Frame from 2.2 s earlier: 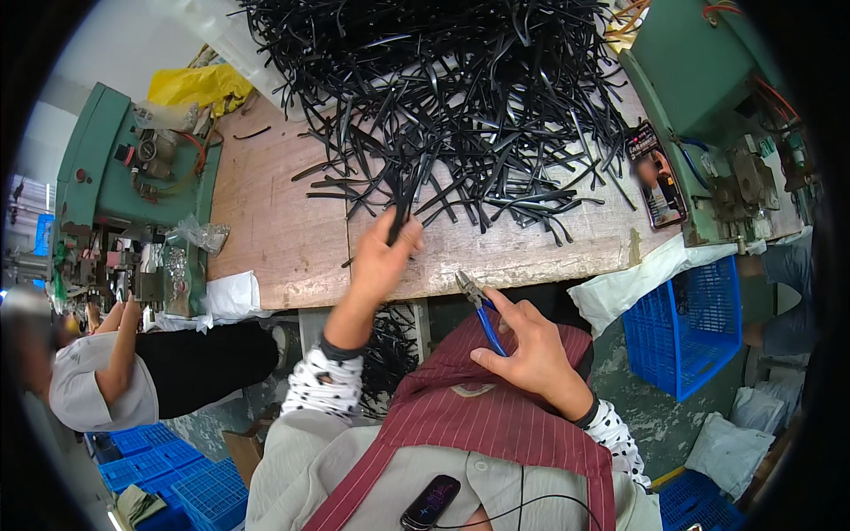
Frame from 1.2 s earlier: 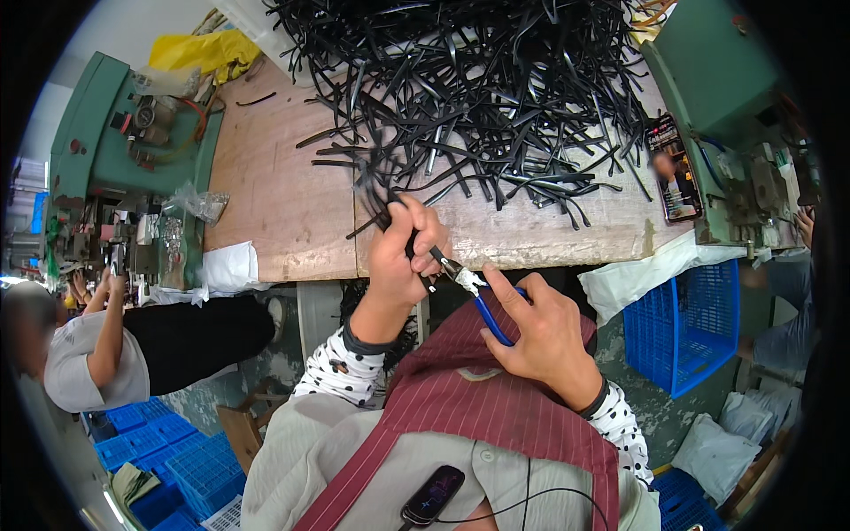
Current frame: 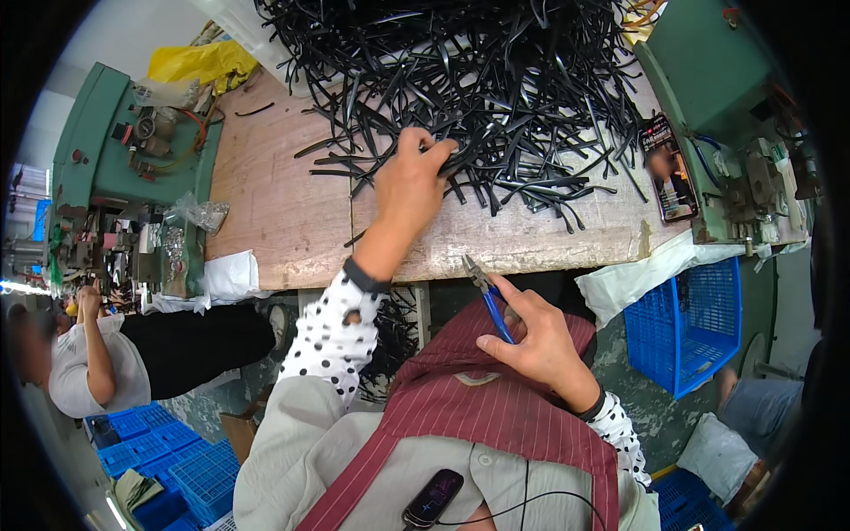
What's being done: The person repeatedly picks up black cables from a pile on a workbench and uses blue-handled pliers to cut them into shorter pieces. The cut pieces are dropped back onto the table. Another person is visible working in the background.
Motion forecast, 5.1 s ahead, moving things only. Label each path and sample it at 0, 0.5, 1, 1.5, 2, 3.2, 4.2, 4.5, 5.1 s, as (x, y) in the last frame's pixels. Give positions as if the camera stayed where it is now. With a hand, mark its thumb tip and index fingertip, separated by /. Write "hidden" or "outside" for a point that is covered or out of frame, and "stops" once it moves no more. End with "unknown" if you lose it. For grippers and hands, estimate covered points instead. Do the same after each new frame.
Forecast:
blue-handled cutting pliers: (487, 291) (501, 284) (481, 300) (480, 300) (477, 300) (470, 300) (471, 304) (467, 301) (485, 293)
bunch of black cable-like strips: (432, 149) (413, 209) (417, 216) (379, 241) (377, 244) (385, 218) (370, 235) (361, 287) (422, 194)
left hand: (436, 168)/(445, 147) (428, 222)/(428, 222) (409, 196)/(430, 226) (376, 235)/(410, 241) (377, 234)/(408, 240) (377, 200)/(404, 219) (368, 231)/(400, 243) (392, 293)/(401, 269) (424, 213)/(417, 197)
right hand: (480, 344)/(492, 274) (493, 335)/(508, 264) (494, 335)/(488, 273) (489, 347)/(490, 274) (480, 351)/(481, 280) (484, 340)/(480, 271) (489, 337)/(476, 278) (475, 354)/(471, 281) (480, 347)/(490, 273)

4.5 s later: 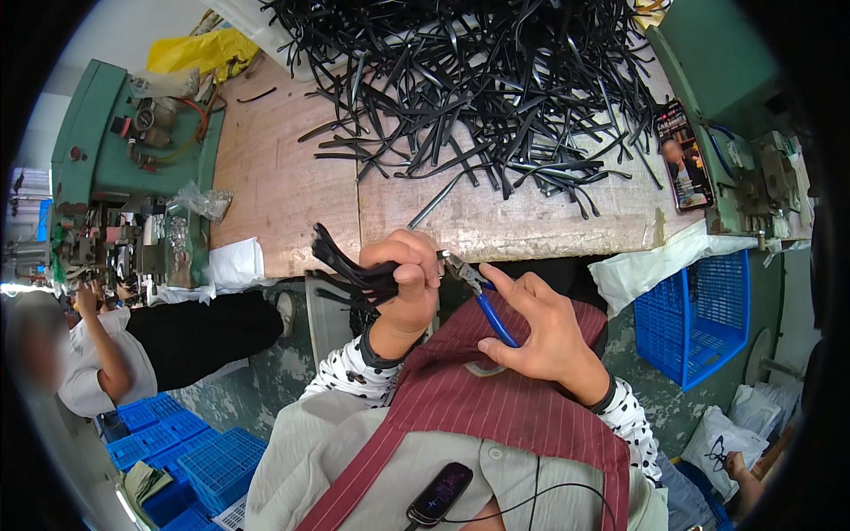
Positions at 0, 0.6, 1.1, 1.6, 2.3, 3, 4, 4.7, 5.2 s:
blue-handled cutting pliers: (479, 289) (497, 281) (494, 282) (481, 291) (485, 287) (494, 284) (487, 286) stops
bunch of black cable-like strips: (368, 276) (432, 177) (403, 178) (412, 206) (381, 232) (408, 185) (420, 206) (391, 218) (383, 253)
left hand: (401, 282)/(411, 256) (434, 197)/(427, 180) (419, 187)/(410, 185) (404, 192)/(432, 218) (392, 232)/(417, 228) (433, 182)/(438, 174) (443, 207)/(454, 210) (397, 209)/(423, 219) (419, 255)/(426, 240)
right hand: (487, 344)/(484, 268) (492, 337)/(503, 260) (493, 332)/(502, 259) (498, 326)/(487, 263) (494, 333)/(491, 264) (492, 337)/(499, 261) (493, 335)/(496, 262) (497, 334)/(494, 262) (488, 343)/(489, 267)

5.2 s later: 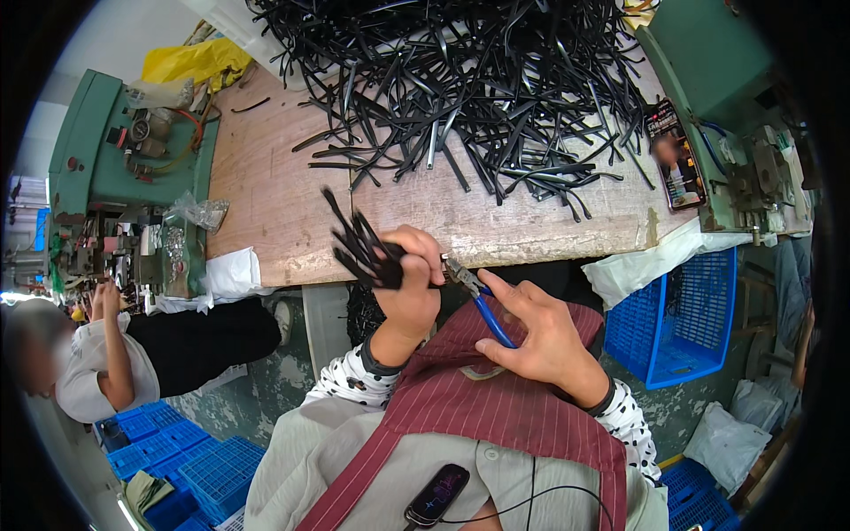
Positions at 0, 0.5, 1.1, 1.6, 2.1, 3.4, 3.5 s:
blue-handled cutting pliers: (477, 293) (479, 287) (493, 284) (464, 297) (466, 298) (502, 289) (503, 285)
bunch of black cable-like strips: (376, 260) (423, 99) (378, 148) (383, 222) (364, 237) (460, 136) (455, 129)
left hand: (411, 262)/(418, 247) (432, 120)/(423, 102) (401, 163)/(392, 156) (372, 204)/(402, 232) (346, 228)/(387, 244) (449, 159)/(444, 152) (448, 155)/(441, 146)
right hand: (483, 346)/(482, 272) (479, 341)/(486, 270) (489, 336)/(502, 263) (482, 332)/(467, 270) (484, 336)/(469, 273) (497, 338)/(501, 269) (500, 336)/(503, 267)

